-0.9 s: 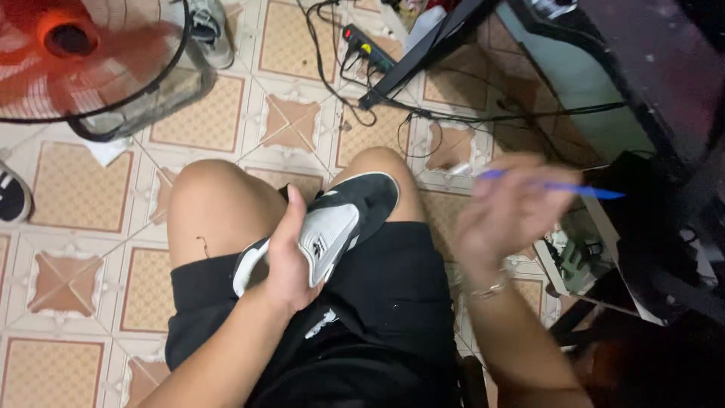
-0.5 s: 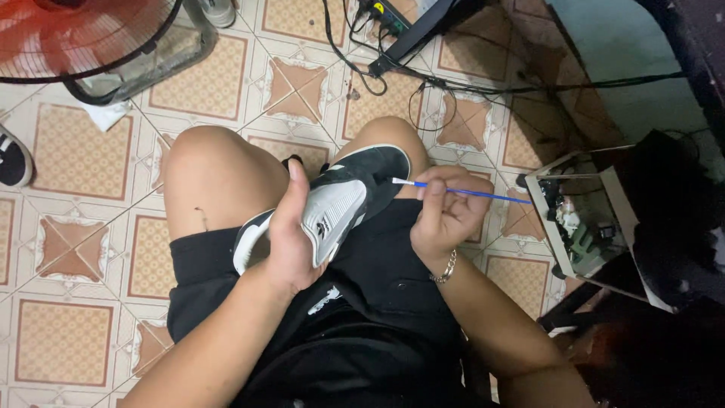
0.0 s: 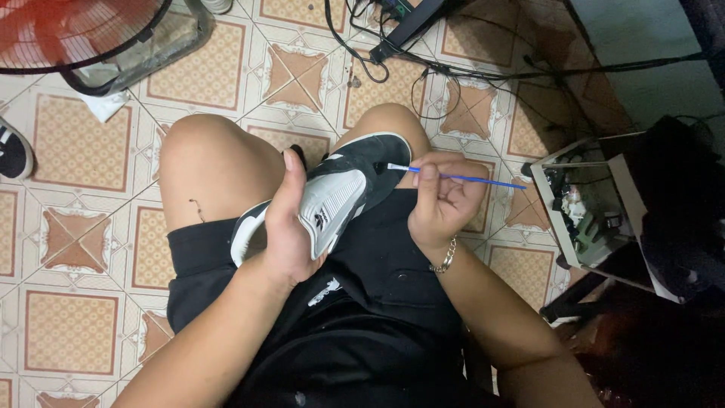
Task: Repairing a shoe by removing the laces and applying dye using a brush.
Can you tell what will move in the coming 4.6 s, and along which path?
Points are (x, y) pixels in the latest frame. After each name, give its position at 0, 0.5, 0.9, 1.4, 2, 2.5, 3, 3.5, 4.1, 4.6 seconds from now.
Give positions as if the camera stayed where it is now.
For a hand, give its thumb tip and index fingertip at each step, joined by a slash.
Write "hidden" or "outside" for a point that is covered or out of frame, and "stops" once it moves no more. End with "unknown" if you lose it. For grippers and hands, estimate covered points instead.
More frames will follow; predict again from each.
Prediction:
blue paintbrush: (453, 177) (456, 178) (452, 182) (455, 178) (454, 181) (451, 190) stops

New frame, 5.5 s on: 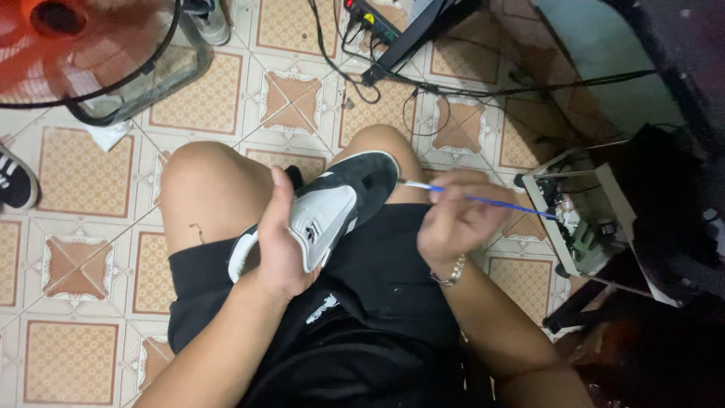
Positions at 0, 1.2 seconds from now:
blue paintbrush: (476, 199) outside
right hand: (455, 182)/(466, 185) outside

